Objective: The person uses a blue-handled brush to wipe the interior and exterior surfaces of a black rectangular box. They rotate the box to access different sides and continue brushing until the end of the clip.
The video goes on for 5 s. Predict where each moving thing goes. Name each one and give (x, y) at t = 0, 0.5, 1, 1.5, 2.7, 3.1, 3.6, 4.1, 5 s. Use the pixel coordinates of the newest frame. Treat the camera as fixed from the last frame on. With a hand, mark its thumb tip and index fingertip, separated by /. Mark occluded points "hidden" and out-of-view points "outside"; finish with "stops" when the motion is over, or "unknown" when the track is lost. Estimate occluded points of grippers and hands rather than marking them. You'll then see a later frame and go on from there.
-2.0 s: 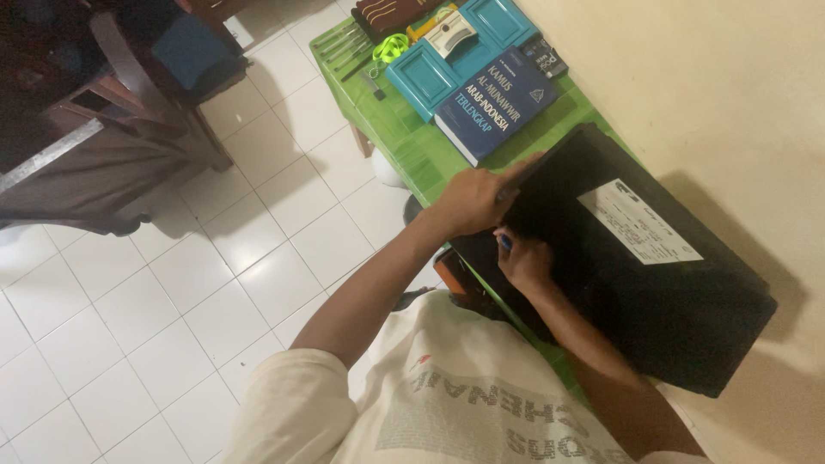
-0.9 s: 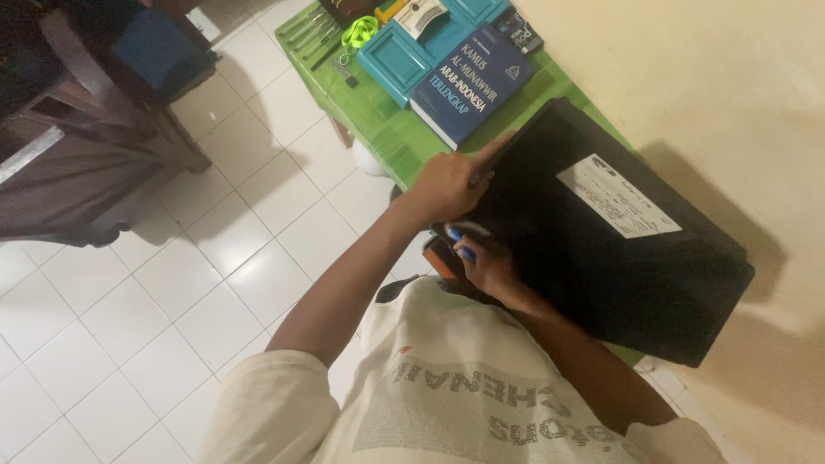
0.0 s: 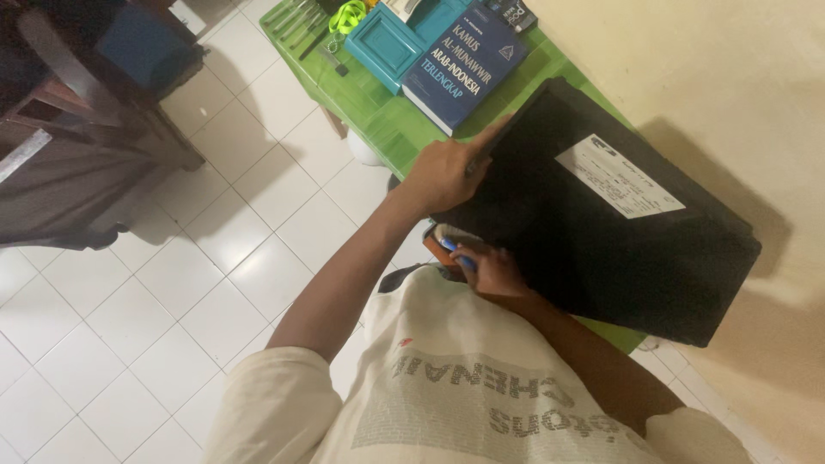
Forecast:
black rectangular box with white label: (596, 219) (596, 221) (597, 219) (595, 214) (573, 216) stops
blue-handled paintbrush: (452, 246) (434, 257) (447, 245) (465, 240) (518, 232) (521, 233) (517, 239) (494, 267) (477, 252)
left hand: (488, 165)/(506, 108) (487, 164)/(506, 110) (489, 164)/(508, 109) (486, 165)/(508, 109) (490, 144)/(511, 91) (491, 149)/(510, 94) (489, 150)/(509, 95) (493, 143)/(512, 93) (491, 143)/(513, 95)
right hand: (465, 256)/(461, 247) (454, 267)/(445, 257) (458, 255)/(453, 249) (475, 245)/(473, 234) (525, 227)/(524, 222) (527, 228)/(528, 222) (523, 241)/(523, 235) (503, 258)/(504, 255) (481, 261)/(483, 255)

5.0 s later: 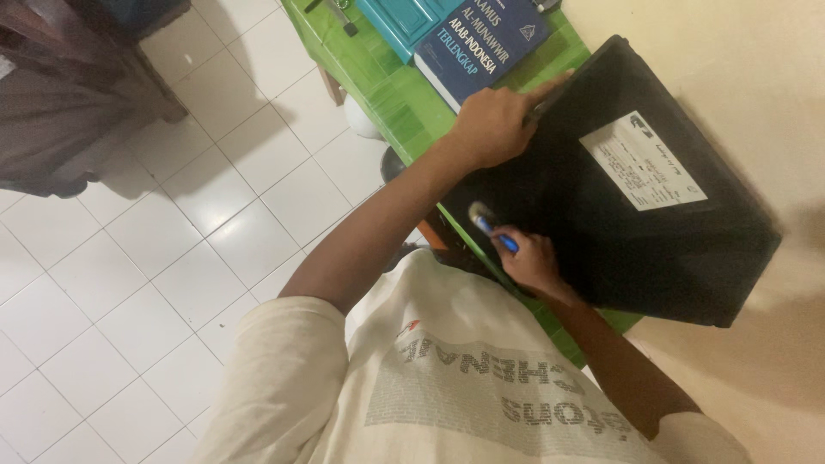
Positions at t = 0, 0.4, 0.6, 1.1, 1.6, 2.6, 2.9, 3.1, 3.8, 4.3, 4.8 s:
black rectangular box with white label: (610, 196) (612, 193) (613, 192) (614, 194) (614, 192) (615, 187) (615, 179) stops
blue-handled paintbrush: (492, 229) (506, 201) (476, 223) (480, 221) (533, 247) (568, 242) (558, 230) (551, 229) (555, 251) stops
left hand: (531, 114)/(566, 64) (531, 116)/(565, 66) (536, 111)/(565, 60) (541, 107)/(569, 58) (542, 109)/(571, 56) (539, 108)/(568, 54) (540, 103)/(566, 50) (539, 99)/(568, 46) (542, 104)/(572, 49) (529, 106)/(561, 50) (534, 108)/(563, 52)
right hand: (496, 239)/(497, 233) (503, 212)/(505, 206) (487, 224)/(488, 218) (488, 220)/(492, 213) (534, 236)/(539, 232) (567, 224)/(576, 226) (561, 223)/(564, 220) (552, 237)/(556, 232) (560, 231)/(562, 233) stops

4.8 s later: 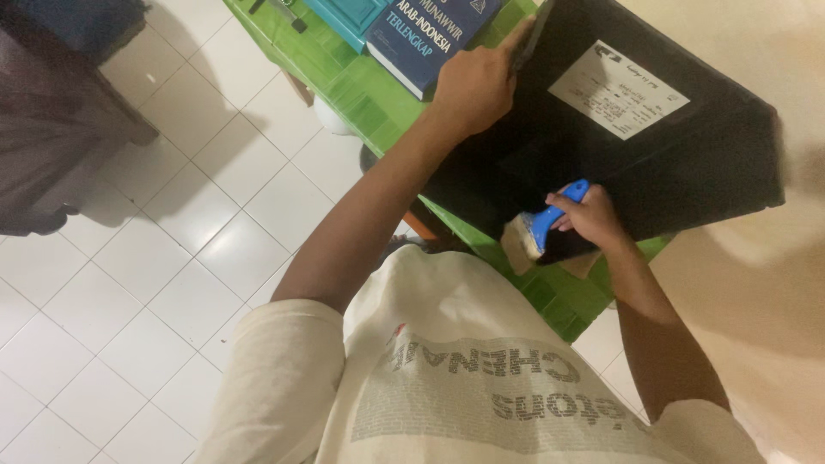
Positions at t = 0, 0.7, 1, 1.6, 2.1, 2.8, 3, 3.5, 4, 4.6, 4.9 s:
blue-handled paintbrush: (544, 223) (543, 205) (532, 211) (528, 179) (529, 170) (516, 175) (504, 177) (476, 214) (451, 186) (477, 189) (506, 189)
right hand: (550, 196)/(552, 200) (546, 200)/(548, 197) (548, 191)/(550, 191) (536, 184)/(537, 178) (528, 167)/(529, 163) (522, 171)/(522, 169) (504, 178)/(508, 174) (485, 208)/(484, 202) (450, 189)/(447, 184) (480, 202)/(478, 196) (513, 192)/(508, 186)

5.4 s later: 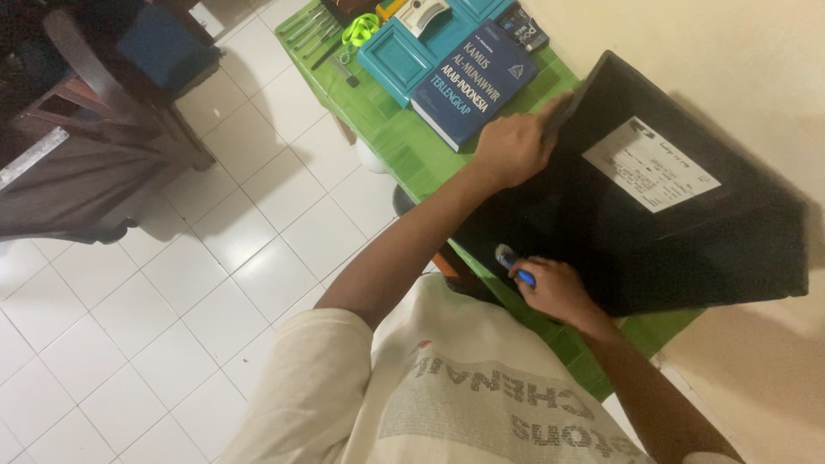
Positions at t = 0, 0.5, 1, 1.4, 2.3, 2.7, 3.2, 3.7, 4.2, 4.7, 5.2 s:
blue-handled paintbrush: (516, 267) (528, 249) (547, 248) (553, 278) (583, 254) (569, 286) (579, 268) (549, 217) (526, 258) (529, 215) (553, 245)
right hand: (523, 278)/(518, 269) (530, 263)/(530, 255) (548, 256)/(549, 249) (558, 274)/(555, 271) (579, 248)/(586, 248) (570, 262)/(575, 276) (580, 247)/(587, 262) (558, 224)/(556, 214) (532, 252)/(530, 247) (529, 218)/(538, 219) (561, 249)/(572, 249)

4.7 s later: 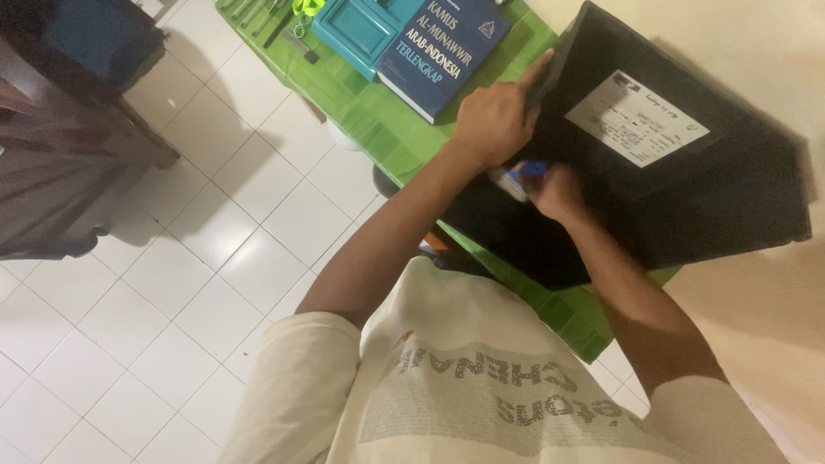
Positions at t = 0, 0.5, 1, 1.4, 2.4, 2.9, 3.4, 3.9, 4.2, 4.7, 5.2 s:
blue-handled paintbrush: (520, 177) (546, 205) (519, 155) (478, 203) (542, 191) (465, 211) (527, 176) (507, 191) (538, 197) (532, 173) (551, 203)
right hand: (519, 180)/(529, 180) (554, 209)/(566, 207) (506, 157)/(514, 146) (481, 205)/(483, 201) (537, 200)/(547, 197) (470, 208)/(468, 201) (521, 184)/(522, 170) (506, 196)/(503, 186) (530, 190)/(545, 186) (537, 175)/(545, 169) (550, 191)/(557, 191)

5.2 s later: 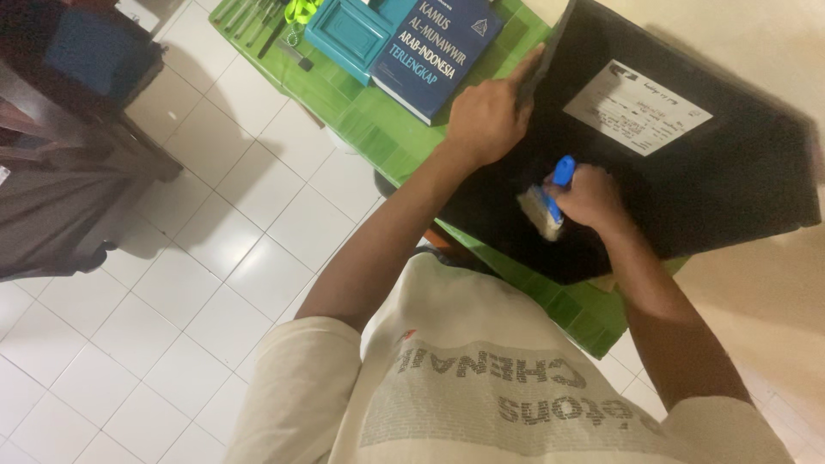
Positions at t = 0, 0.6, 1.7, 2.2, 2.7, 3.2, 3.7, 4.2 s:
black rectangular box with white label: (615, 147) (612, 147) (611, 148) (607, 150) (612, 151) (628, 141) (631, 140) (646, 143)
blue-handled paintbrush: (549, 200) (486, 189) (482, 221) (512, 252) (538, 242) (566, 219) (579, 219) (583, 229)
left hand: (524, 101)/(536, 41) (525, 101)/(537, 41) (523, 101)/(533, 42) (525, 98)/(534, 40) (527, 90)/(538, 36) (530, 72)/(534, 29) (530, 68)/(526, 33) (537, 77)/(537, 39)
right hand: (547, 188)/(554, 187) (485, 190)/(486, 186) (487, 225)/(483, 217) (523, 259)/(517, 254) (537, 256)/(537, 247) (566, 230)/(563, 219) (582, 216)/(581, 210) (587, 210)/(584, 212)

